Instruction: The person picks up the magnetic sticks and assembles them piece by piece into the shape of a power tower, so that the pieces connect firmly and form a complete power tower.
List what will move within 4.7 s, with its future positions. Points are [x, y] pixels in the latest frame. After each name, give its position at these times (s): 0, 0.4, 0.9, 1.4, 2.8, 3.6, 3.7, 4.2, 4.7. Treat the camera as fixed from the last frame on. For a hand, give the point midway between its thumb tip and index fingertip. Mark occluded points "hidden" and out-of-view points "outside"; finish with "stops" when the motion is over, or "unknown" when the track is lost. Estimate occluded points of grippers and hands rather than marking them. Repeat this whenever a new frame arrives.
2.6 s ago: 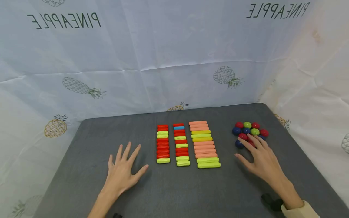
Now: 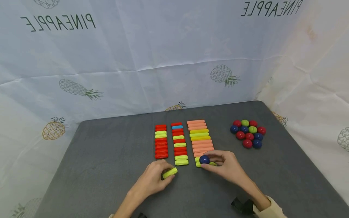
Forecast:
short lime-yellow magnetic stick: [170, 173] [175, 176] [174, 181] [174, 186] [170, 175] [170, 176] [170, 176] [171, 177] [169, 180]
dark blue magnetic ball: [204, 160] [190, 169] [185, 173] [180, 179] [159, 182] [157, 181] [157, 181] [158, 182] [157, 186]
red magnetic ball: [248, 144] [248, 144] [248, 144] [248, 144] [246, 145] [232, 148] [225, 150] [193, 166] [180, 172]
left hand: [174, 176] [179, 180] [180, 184] [184, 181] [165, 186] [169, 182] [169, 182] stops
right hand: [204, 162] [190, 170] [184, 176] [183, 176] [246, 148] [231, 150] [224, 153] [191, 169] [177, 175]

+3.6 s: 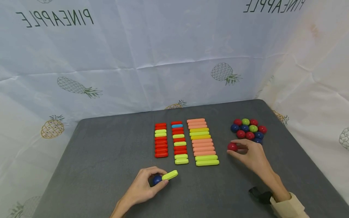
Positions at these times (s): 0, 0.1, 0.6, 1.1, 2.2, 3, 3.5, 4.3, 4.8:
short lime-yellow magnetic stick: [170, 175] [170, 175] [171, 176] [169, 179] [162, 191] [162, 190] [162, 190] [163, 192] [163, 194]
dark blue magnetic ball: [157, 180] [157, 181] [158, 182] [157, 186] [167, 202] [169, 200] [170, 200] [174, 199] [175, 199]
red magnetic ball: [232, 147] [226, 150] [193, 166] [180, 172] [156, 176] [153, 177] [152, 179] [152, 184] [151, 189]
short red magnetic stick: [161, 155] [161, 155] [161, 155] [161, 155] [161, 155] [161, 163] [164, 171] [161, 179] [161, 180]
left hand: [169, 181] [169, 181] [170, 182] [171, 184] [161, 180] [159, 182] [157, 183] [161, 187] [162, 189]
right hand: [231, 150] [224, 152] [191, 168] [177, 174] [162, 158] [162, 165] [165, 174] [162, 182] [170, 164]

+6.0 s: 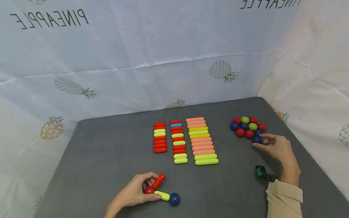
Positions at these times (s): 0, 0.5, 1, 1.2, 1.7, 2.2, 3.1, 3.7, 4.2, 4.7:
dark blue magnetic ball: [174, 199] [175, 199] [174, 199] [174, 199] [175, 199] [175, 199] [174, 199] [175, 198] [173, 194] [173, 192]
red magnetic ball: [149, 191] [149, 191] [150, 191] [150, 191] [150, 190] [149, 190] [150, 194] [150, 196] stops
dark blue magnetic ball: [257, 140] [256, 139] [254, 139] [253, 139] [252, 139] [251, 134] [178, 157] [166, 171] [160, 171] [159, 171]
right hand: [260, 142] [261, 143] [260, 142] [257, 142] [255, 142] [252, 135] [177, 162] [164, 174] [158, 161] [158, 157]

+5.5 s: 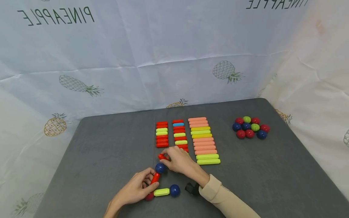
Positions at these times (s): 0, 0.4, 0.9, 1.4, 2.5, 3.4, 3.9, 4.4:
short red magnetic stick: [163, 158] [169, 174] [168, 178] [168, 178] [165, 176] stops
short red magnetic stick: [162, 145] [162, 145] [162, 145] [162, 145] [159, 146] [154, 154] [156, 161] [156, 162]
right hand: [159, 161] [165, 174] [163, 180] [164, 180] [159, 149] [153, 158] [155, 165] [158, 146]

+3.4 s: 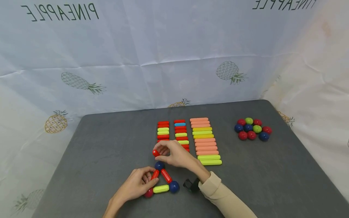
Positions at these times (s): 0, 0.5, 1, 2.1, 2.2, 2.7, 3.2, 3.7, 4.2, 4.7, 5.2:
short lime-yellow magnetic stick: [161, 189] [161, 189] [161, 189] [164, 191] [165, 186] [166, 178] [167, 178] [166, 178] [160, 164] [161, 165] [162, 160]
dark blue magnetic ball: [174, 187] [174, 186] [174, 186] [173, 179] [171, 174] [168, 166] [168, 167] [169, 166] [155, 156] [154, 158] [155, 154]
red magnetic ball: [149, 193] [149, 193] [149, 193] [155, 204] [159, 201] [164, 193] [164, 193] [165, 193] [168, 173] [170, 172] [171, 168]
short red magnetic stick: [155, 176] [155, 176] [155, 176] [152, 189] [153, 187] [155, 184] [155, 184] [155, 184] [156, 176] [159, 178] [160, 173]
dark blue magnetic ball: [160, 166] [159, 167] [160, 166] [151, 174] [149, 174] [147, 173] [147, 174] [146, 176] [144, 179] [148, 182] [150, 176]
short red magnetic stick: [166, 176] [167, 176] [166, 176] [161, 178] [159, 175] [158, 170] [158, 171] [157, 171] [149, 167] [151, 170] [152, 165]
short red magnetic stick: [156, 154] [157, 161] [158, 162] [146, 172] [144, 172] [143, 171] [143, 172] [142, 173] [140, 176] [144, 180] [145, 175]
short red magnetic stick: [162, 141] [162, 141] [162, 142] [158, 147] [156, 148] [164, 157] [167, 161] [166, 161] [152, 152] [151, 154] [152, 150]
short red magnetic stick: [163, 137] [163, 137] [163, 137] [163, 137] [163, 137] [163, 137] [163, 137] [163, 137] [162, 137] [162, 144] [164, 140]
left hand: [158, 178] [157, 179] [156, 178] [152, 177] [150, 178] [148, 178] [148, 179] [149, 181] [144, 185] [146, 188] [148, 183]
right hand: [154, 158] [156, 165] [159, 146] [154, 150] [153, 152] [161, 162] [166, 166] [168, 155] [160, 139] [161, 146] [159, 144]

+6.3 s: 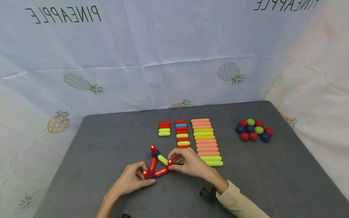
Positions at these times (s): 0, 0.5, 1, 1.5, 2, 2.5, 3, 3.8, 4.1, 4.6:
red magnetic ball: [244, 137] [244, 137] [243, 136] [242, 140] [226, 136] [178, 136] [151, 143] stops
right hand: [168, 168] [193, 148] [238, 136] [241, 142] [224, 138] [175, 139] [146, 146] [168, 136] [209, 126] [244, 132]

